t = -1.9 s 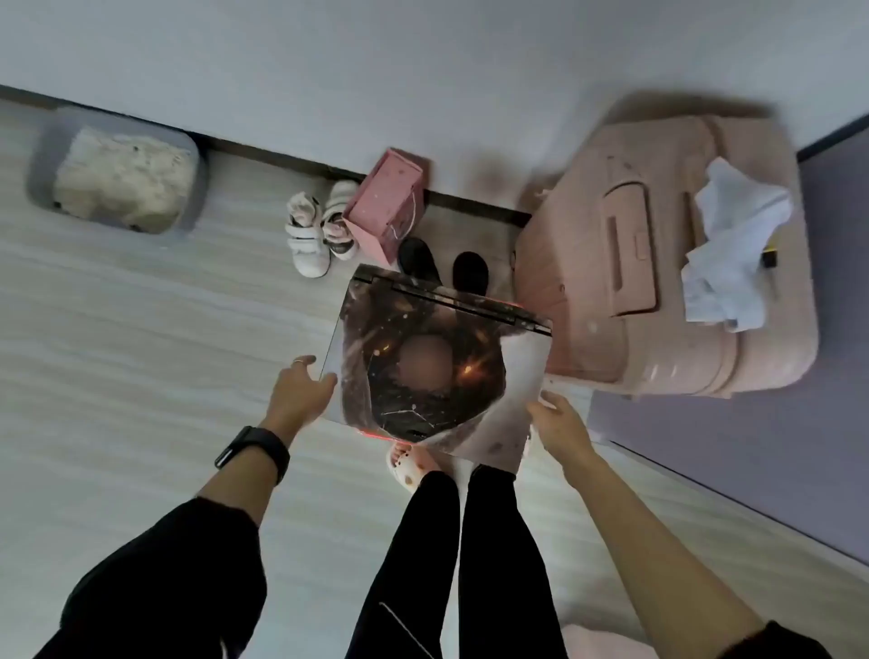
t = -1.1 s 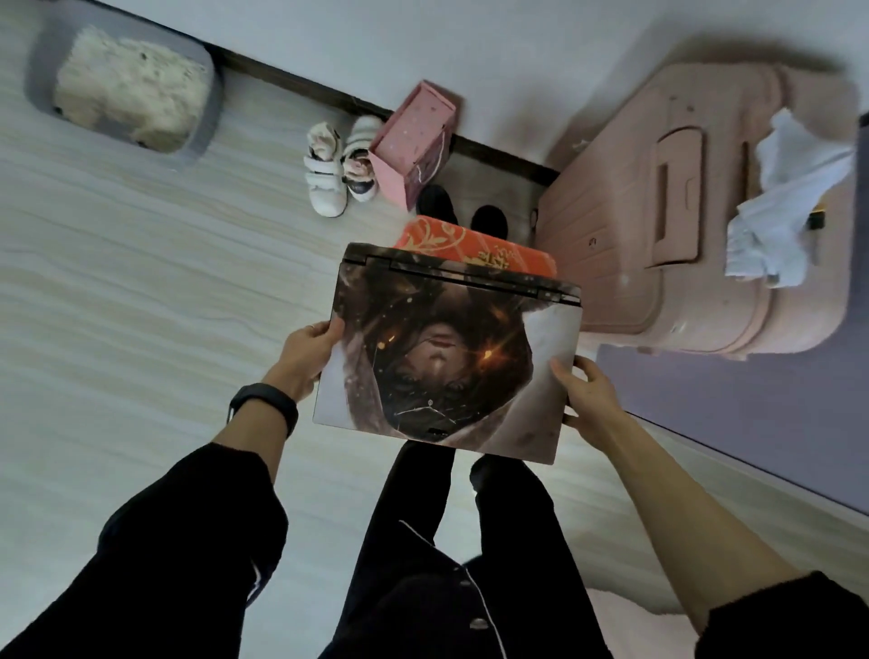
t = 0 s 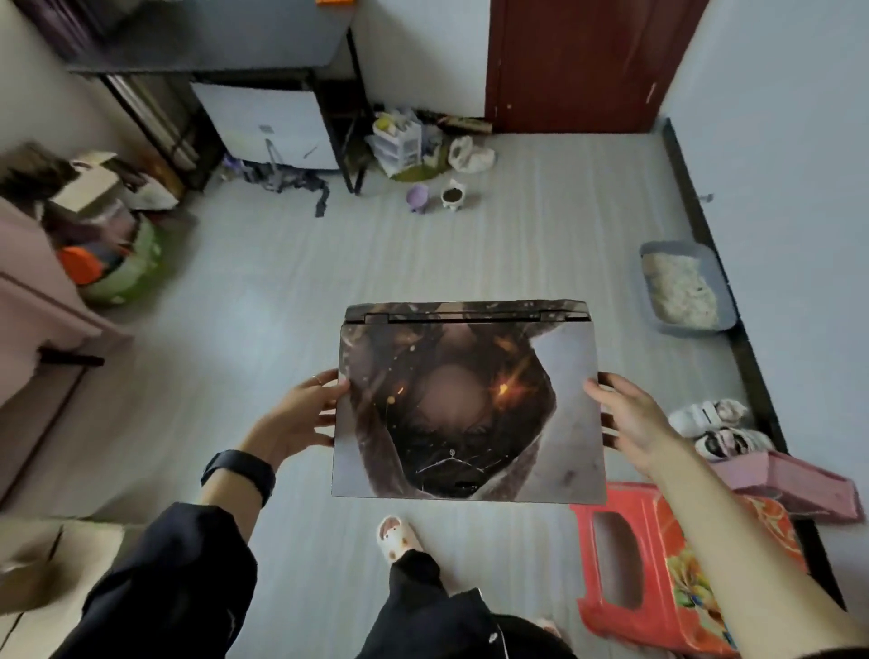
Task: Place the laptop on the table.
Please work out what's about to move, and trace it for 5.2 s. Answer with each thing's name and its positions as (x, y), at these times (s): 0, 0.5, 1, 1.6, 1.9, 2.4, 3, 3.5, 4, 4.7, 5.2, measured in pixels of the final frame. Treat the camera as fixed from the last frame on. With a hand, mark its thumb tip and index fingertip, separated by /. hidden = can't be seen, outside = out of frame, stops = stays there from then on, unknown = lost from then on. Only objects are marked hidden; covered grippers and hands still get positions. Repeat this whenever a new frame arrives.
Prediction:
laptop with printed lid: (468, 404) (313, 292) (278, 182) (222, 91) (198, 57) (195, 18) (205, 9) (214, 12) (217, 21) (212, 10) (214, 14)
left hand: (351, 383)/(356, 377) (216, 289)/(223, 286) (194, 190)/(200, 195) (159, 104)/(164, 109) (139, 61)/(143, 66) (142, 18)/(147, 27) (167, 8)/(173, 16) (184, 15)/(188, 20) (189, 25)/(191, 32) (191, 24)/(184, 24) (185, 42)/(187, 26)
right hand: (583, 380)/(578, 380) (412, 255)/(409, 260) (348, 149)/(347, 156) (278, 65)/(278, 70) (254, 37)/(255, 43) (243, 6)/(242, 11) (248, 5)/(258, 15) (253, 14)/(266, 23) (252, 20)/(264, 29) (238, 26)/(257, 26) (235, 44)/(257, 31)

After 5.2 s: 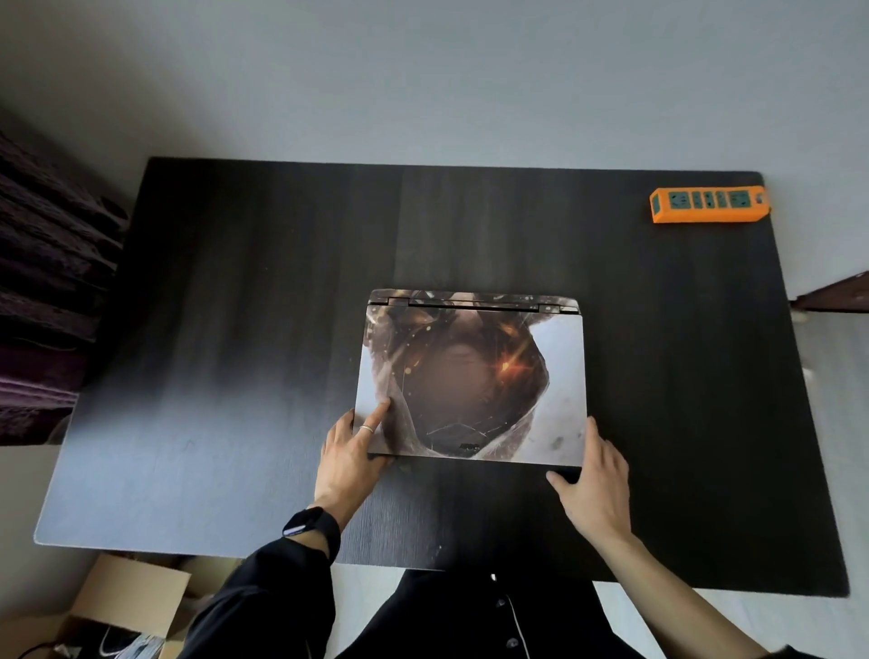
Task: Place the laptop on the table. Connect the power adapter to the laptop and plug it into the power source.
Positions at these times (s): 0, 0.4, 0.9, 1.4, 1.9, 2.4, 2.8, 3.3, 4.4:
laptop with printed lid: (471, 378) (476, 352) (479, 320) (484, 311) (482, 313) (480, 316) (498, 360) stops
left hand: (392, 458)/(384, 397) (397, 435)/(388, 373) (401, 400)/(392, 341) (403, 390)/(395, 333) (401, 387)/(393, 329) (401, 382)/(394, 326) (401, 485)/(399, 431) outside/(375, 632) outside
right hand: (546, 476)/(594, 420) (550, 445)/(588, 385) (555, 409)/(587, 348) (554, 402)/(588, 340) (557, 399)/(585, 344) (557, 390)/(586, 338) (553, 493)/(581, 431) outside/(438, 627) outside

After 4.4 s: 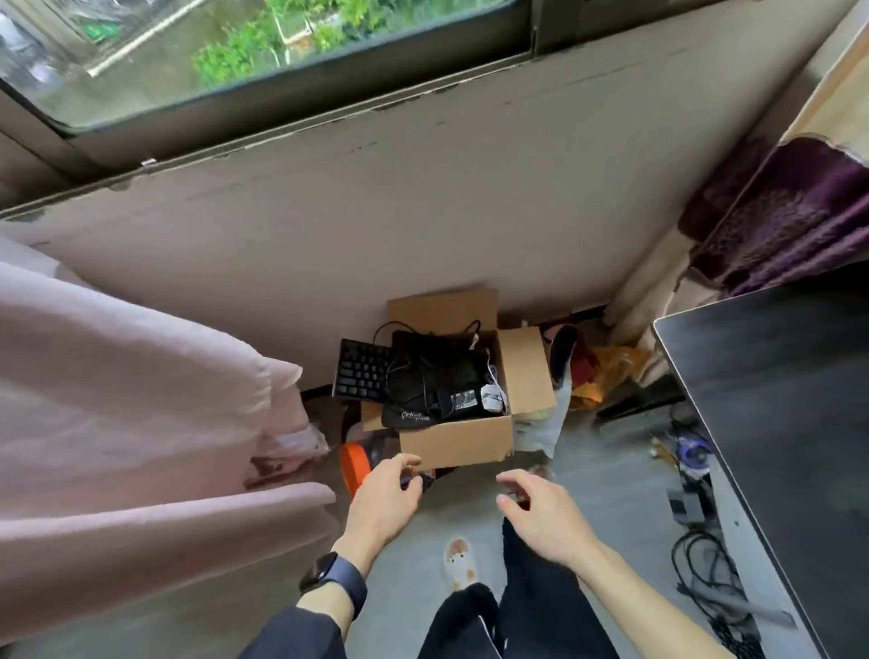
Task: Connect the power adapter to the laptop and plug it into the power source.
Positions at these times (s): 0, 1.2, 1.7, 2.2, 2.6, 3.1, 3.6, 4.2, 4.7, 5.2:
black power adapter with cable: (459, 401) (459, 401) (452, 392) (450, 361) (423, 319) (481, 285) outside hidden hidden hidden
left hand: (418, 477)/(420, 460) (436, 394)/(427, 382) (436, 383)/(438, 387) (423, 360)/(424, 368) (436, 294)/(437, 302) (561, 158)/(558, 161) unknown
right hand: (501, 495)/(495, 477) (470, 397)/(477, 390) (450, 395)/(470, 372) (468, 338)/(453, 350) (497, 266)/(476, 282) (583, 185)/(599, 152) unknown

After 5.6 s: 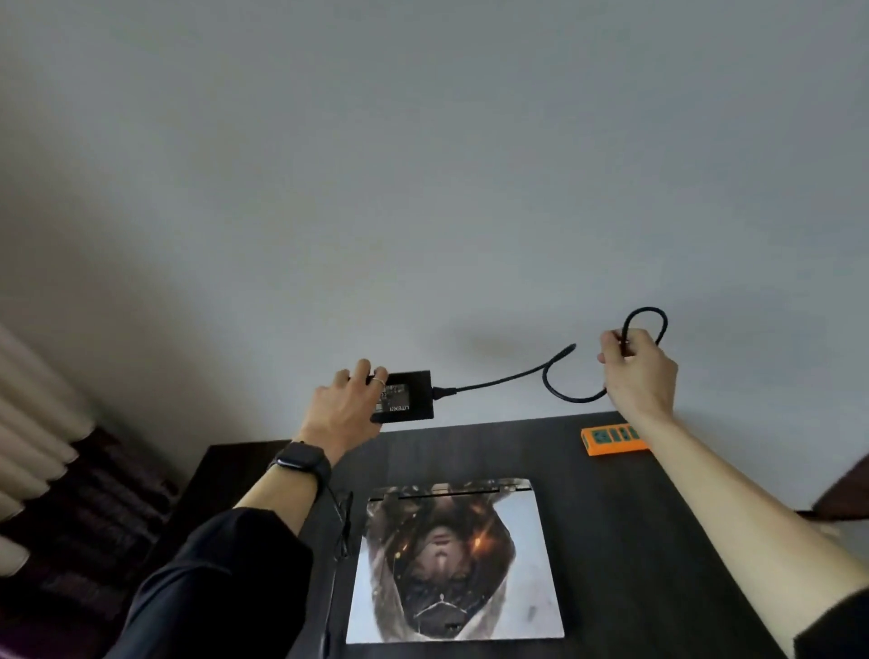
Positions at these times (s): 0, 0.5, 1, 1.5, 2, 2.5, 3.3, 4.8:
black power adapter with cable: (396, 397) (459, 435) (482, 442) (483, 433) (487, 431) (487, 431) (472, 439) (494, 444)
left hand: (375, 421)/(375, 374) (449, 448)/(448, 412) (479, 457)/(473, 422) (474, 448)/(472, 427) (434, 526)/(433, 506) outside outside (339, 445)/(343, 446)
right hand: (609, 332)/(604, 342) (613, 478)/(612, 487) (607, 553)/(609, 561) (596, 523)/(602, 546) (570, 577)/(579, 580) outside outside (482, 460)/(482, 457)

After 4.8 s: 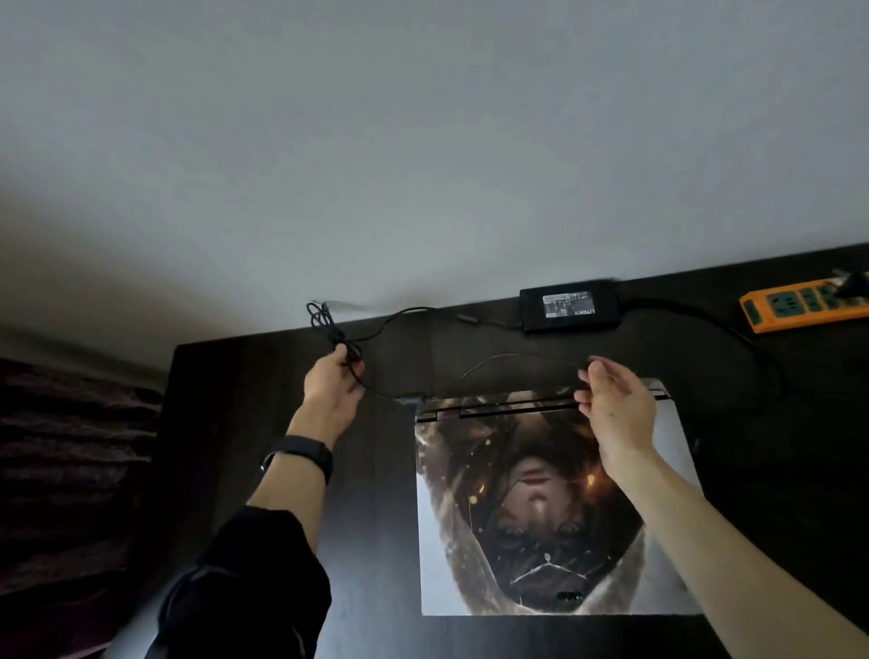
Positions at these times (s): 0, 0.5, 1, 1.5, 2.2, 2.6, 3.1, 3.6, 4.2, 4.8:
laptop with printed lid: (554, 505) (554, 505) (554, 505) (555, 508) (554, 514) (553, 520) (552, 532) (557, 525) (547, 519) (526, 476)
left hand: (351, 350)/(359, 350) (393, 384)/(357, 359) (584, 364)/(574, 354) (538, 365)/(528, 369) (562, 377)/(558, 383) (581, 387)/(575, 392) (584, 404)/(576, 401) (400, 409)/(380, 460) (424, 383)/(424, 395) (547, 414)/(524, 398)
right hand: (594, 367)/(590, 359) (588, 362)/(586, 360) (589, 358)/(583, 361) (578, 441)/(589, 381) (587, 464)/(584, 398) (588, 473)/(586, 406) (585, 478)/(582, 413) (574, 463)/(569, 399) (563, 451)/(560, 388) (601, 442)/(615, 399)

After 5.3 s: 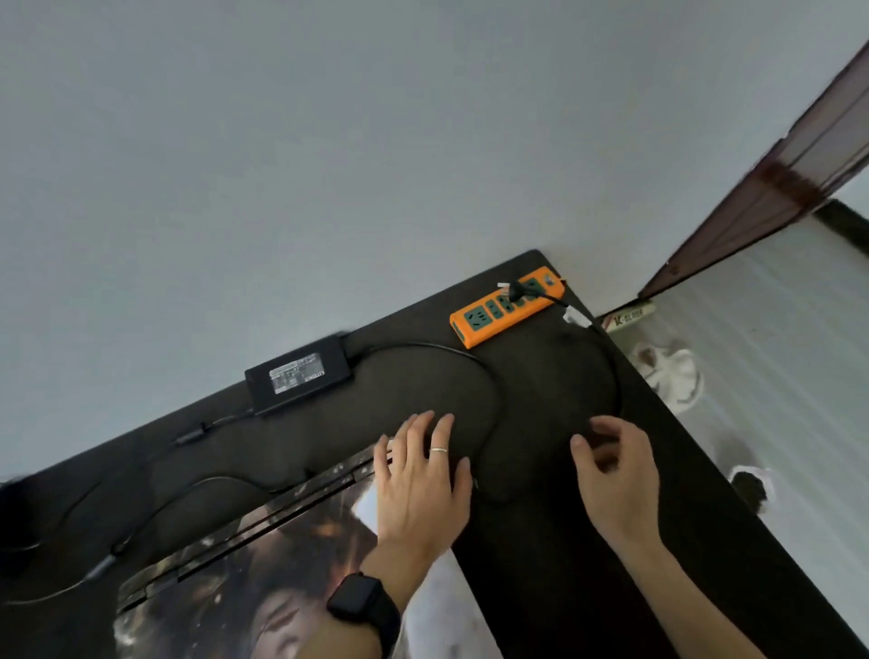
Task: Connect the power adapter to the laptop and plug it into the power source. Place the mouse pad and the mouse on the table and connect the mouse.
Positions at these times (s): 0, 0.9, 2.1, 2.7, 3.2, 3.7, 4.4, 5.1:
black power adapter with cable: (297, 374) (315, 364) (308, 363) (312, 363) (312, 361) (312, 361) (298, 378) (205, 642)
left hand: (463, 461)/(445, 419) (490, 289)/(484, 289) (491, 305)/(482, 300) (496, 311)/(489, 300) (509, 298)/(490, 270) (448, 561)/(391, 513) (451, 613)/(393, 553) outside
right hand: (573, 439)/(589, 418) (520, 350)/(507, 346) (512, 337)/(522, 299) (511, 339)/(521, 302) (516, 337)/(527, 305) (484, 562)/(481, 525) (386, 429)/(390, 413) outside

